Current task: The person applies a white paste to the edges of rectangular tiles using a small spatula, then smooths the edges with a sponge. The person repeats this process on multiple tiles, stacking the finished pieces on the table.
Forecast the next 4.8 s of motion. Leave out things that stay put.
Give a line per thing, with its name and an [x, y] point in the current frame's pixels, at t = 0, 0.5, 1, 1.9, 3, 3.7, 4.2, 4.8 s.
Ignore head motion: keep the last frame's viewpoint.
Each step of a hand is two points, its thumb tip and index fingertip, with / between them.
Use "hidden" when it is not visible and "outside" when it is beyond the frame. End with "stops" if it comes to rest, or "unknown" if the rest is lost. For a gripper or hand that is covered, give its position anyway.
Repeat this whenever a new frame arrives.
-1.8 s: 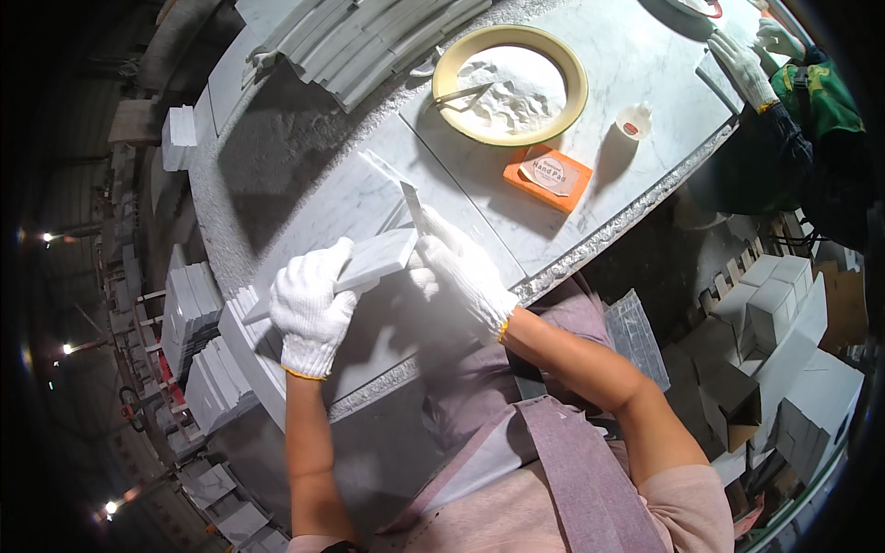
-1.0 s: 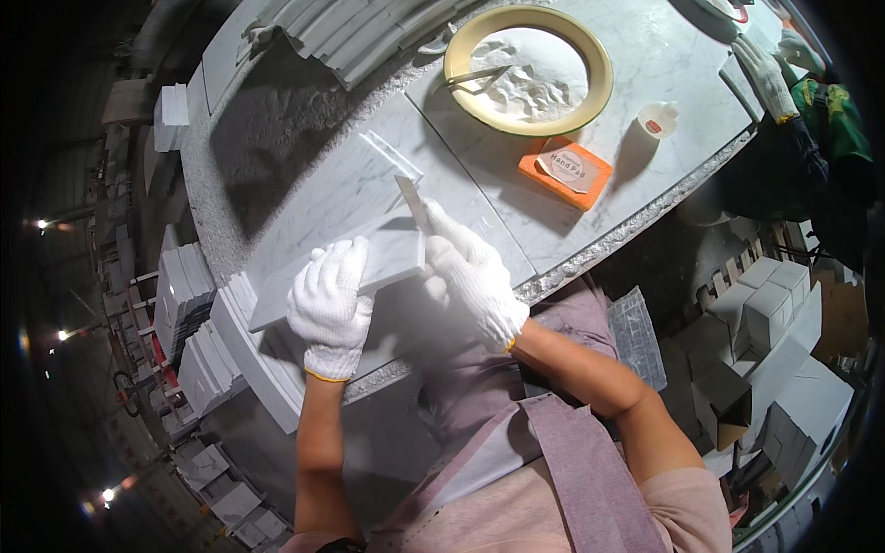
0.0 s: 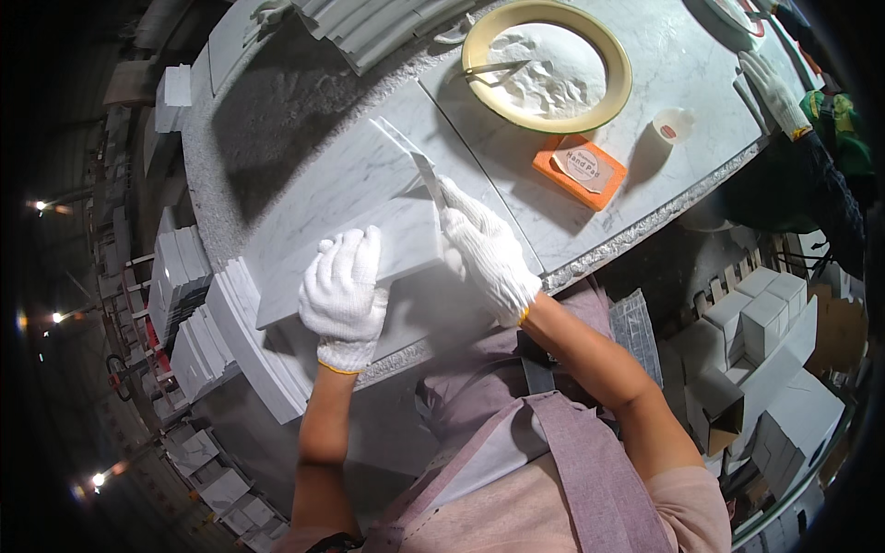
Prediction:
flat metal spatula blade: [429, 180] [429, 180] [434, 204] [429, 177] [418, 228] [470, 234] [557, 198] [596, 97]
left hand: [375, 281]/[370, 228] [378, 279]/[371, 228] [371, 279]/[373, 234] [380, 272]/[369, 227] [381, 267]/[372, 227] [472, 270]/[449, 238] [439, 279]/[429, 270] [438, 265]/[412, 202]
right hand: [446, 218]/[440, 186] [442, 216]/[441, 190] [447, 243]/[449, 213] [444, 211]/[439, 181] [449, 263]/[439, 230] [496, 278]/[506, 211] [590, 229]/[585, 212] [639, 117]/[633, 105]

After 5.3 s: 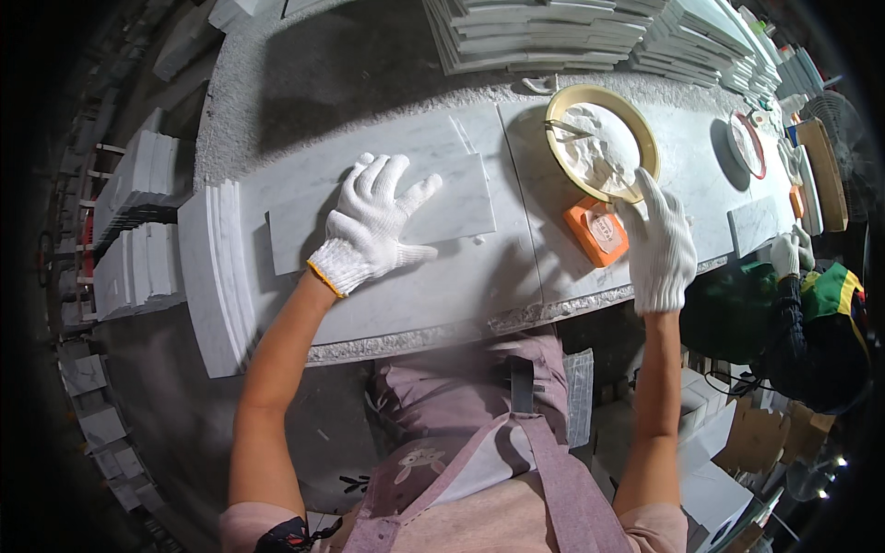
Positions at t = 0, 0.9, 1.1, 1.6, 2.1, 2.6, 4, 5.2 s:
orange hand pad sponge: [596, 231] [524, 193] [531, 240] [529, 198] [530, 233] [528, 195] [527, 292] [598, 259]
left hand: [432, 254]/[437, 181] [434, 264]/[452, 198] [436, 263]/[454, 198] [434, 258]/[455, 198] [432, 261]/[456, 195] [432, 261]/[456, 195] [427, 256]/[454, 194] [429, 267]/[441, 207]
right hand: [621, 210]/[635, 180] [517, 219]/[541, 184] [514, 241]/[542, 204] [518, 235]/[542, 201] [513, 237]/[538, 192] [517, 236]/[547, 193] [516, 319]/[560, 256] [581, 279]/[616, 245]

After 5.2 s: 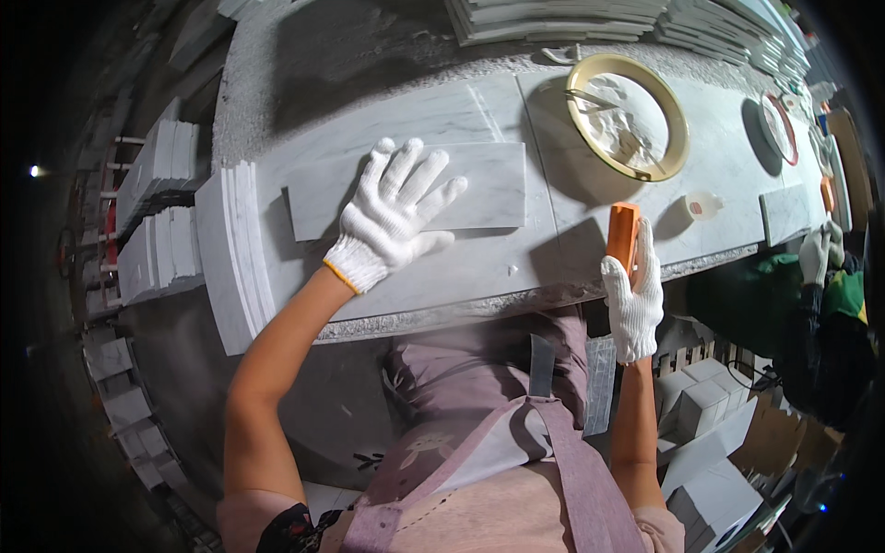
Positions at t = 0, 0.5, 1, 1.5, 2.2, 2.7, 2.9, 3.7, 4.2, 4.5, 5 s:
white marble tile: [408, 187] [410, 187] [409, 180] [408, 175] [415, 138] stops
flat metal spatula blade: [647, 155] [647, 155] [647, 155] [647, 155] [647, 155] [640, 140] [654, 134] [503, 113] [499, 144] [500, 144] [513, 204]
orange hand pad sponge: [624, 239] [607, 218] [607, 222] [612, 219] [598, 216] stops
left hand: [447, 243]/[458, 181] [438, 237]/[454, 177] [429, 224]/[444, 172] [426, 213]/[444, 166] [445, 105]/[441, 103] [449, 99]/[445, 107] [454, 99]/[446, 105] [459, 96]/[446, 103] [457, 99]/[445, 102] [459, 98]/[443, 103] [451, 96]/[434, 106]
right hand: [605, 259]/[643, 224] [594, 245]/[637, 199] [598, 253]/[636, 211] [619, 246]/[642, 217] [649, 220]/[659, 224] [657, 158]/[658, 153] [669, 158]/[670, 144] [554, 140]/[521, 112] [547, 150]/[510, 128] [549, 152]/[510, 126] [562, 244]/[543, 203]

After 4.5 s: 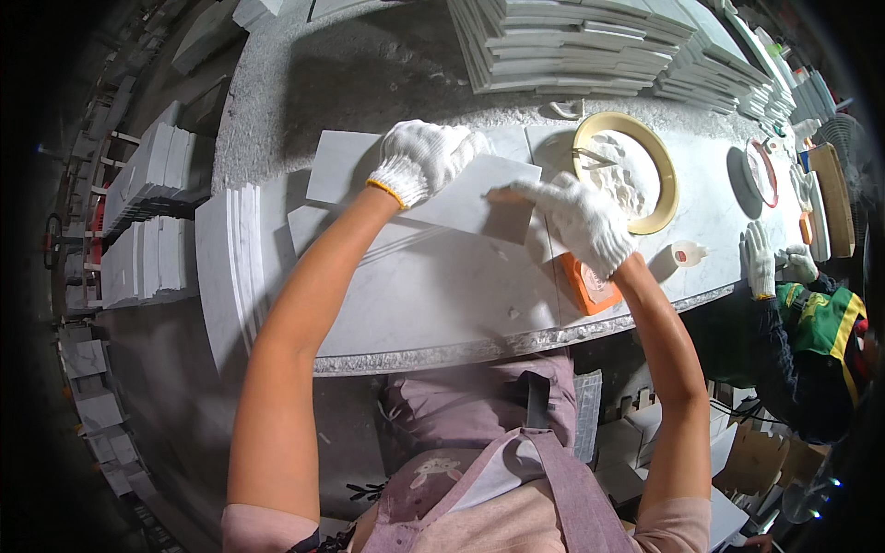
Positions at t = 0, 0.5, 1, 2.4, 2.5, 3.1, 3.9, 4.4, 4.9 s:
white marble tile: [426, 185] [424, 183] [415, 179] [406, 239] [406, 239] [406, 239] [414, 252] [446, 239] [481, 289]
flat metal spatula blade: [509, 195] [519, 253] [580, 270] [588, 266] [588, 265] [588, 267] [574, 277] [541, 327] [527, 312]
left hand: [472, 147]/[455, 149] [464, 143]/[446, 151] [444, 162]/[424, 142] [449, 245]/[489, 221] [435, 233]/[488, 220] [497, 342]/[510, 308] [442, 255]/[420, 226] [426, 239]/[418, 261] [462, 296]/[460, 293]
right hand: [553, 205]/[521, 179] [560, 290]/[545, 253] [582, 293]/[573, 282] [581, 292]/[571, 291] [581, 292]/[572, 291] [583, 293]/[574, 290] [569, 301]/[562, 296] [543, 352]/[534, 334] [534, 340]/[537, 329]

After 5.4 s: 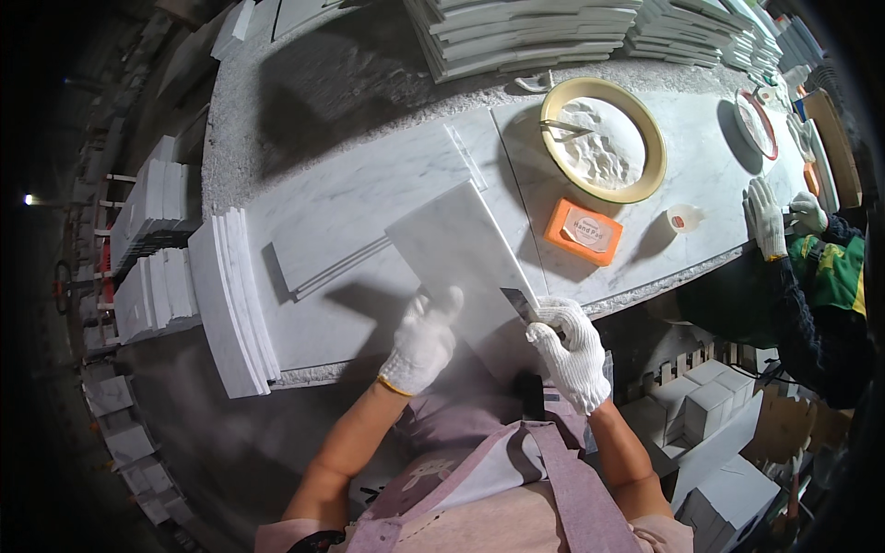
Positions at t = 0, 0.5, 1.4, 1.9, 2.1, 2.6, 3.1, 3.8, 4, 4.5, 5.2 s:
white marble tile: [470, 281] [509, 277] stops
flat metal spatula blade: [520, 304] [619, 197] [597, 164] [595, 163] [589, 165] [582, 174] [566, 185] [568, 186] [566, 185] [591, 170] [550, 191]
left hand: [454, 296]/[452, 291] [482, 262]/[478, 257] [484, 259]/[460, 280] [478, 268]/[469, 274] [480, 265]/[470, 274] [484, 271]/[471, 271] [479, 275]/[474, 261] [481, 267]/[477, 259] [478, 262]/[475, 279] [483, 269]/[483, 255] [477, 267]/[476, 256]
right hand: [531, 332]/[533, 320] [636, 234]/[633, 217] [619, 181]/[614, 170] [619, 183]/[615, 173] [613, 179]/[608, 171] [613, 186]/[606, 179] [601, 201]/[596, 185] [601, 206]/[599, 186] [600, 212]/[596, 190] [623, 202]/[620, 181] [587, 210]/[580, 192]

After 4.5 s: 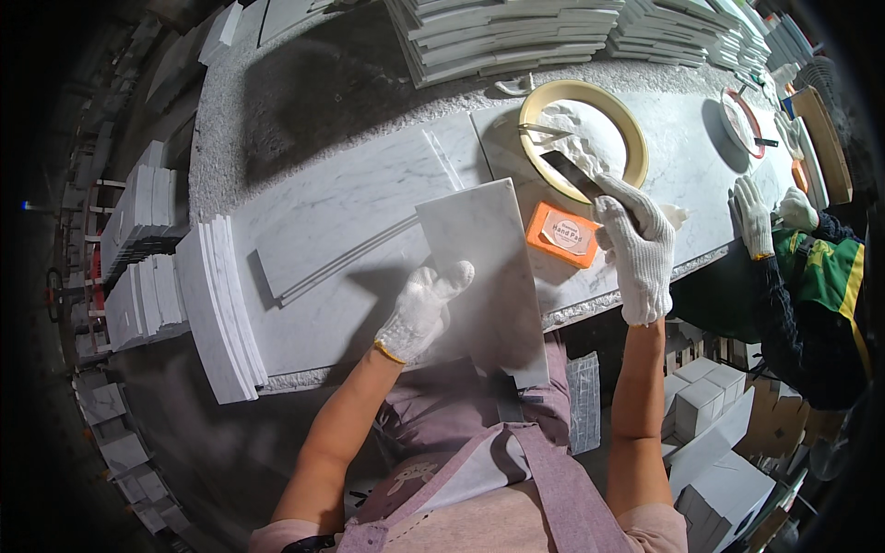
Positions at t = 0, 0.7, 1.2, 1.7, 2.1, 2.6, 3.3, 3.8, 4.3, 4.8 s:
flat metal spatula blade: [570, 173] [529, 195] [523, 213] [584, 180] [588, 181] [588, 181] [588, 181] hidden hidden hidden
small plastic glue bottle: [673, 217] [673, 217] [673, 217] [673, 217] [673, 217] [681, 229] [553, 215] stops
left hand: [464, 273]/[464, 259] [458, 271]/[457, 260] [460, 274]/[456, 266] [464, 260]/[456, 270] [465, 261]/[439, 283] [469, 257]/[460, 270] [477, 259]/[477, 258] [480, 263]/[463, 285] stops
right hand: [602, 205]/[599, 183] [565, 214]/[558, 195] [559, 228]/[553, 208] [602, 194]/[603, 180] [664, 247]/[684, 241] [670, 230]/[688, 219] [578, 225]/[580, 188] [572, 212]/[572, 185] [573, 205]/[574, 180] [569, 204]/[570, 182]

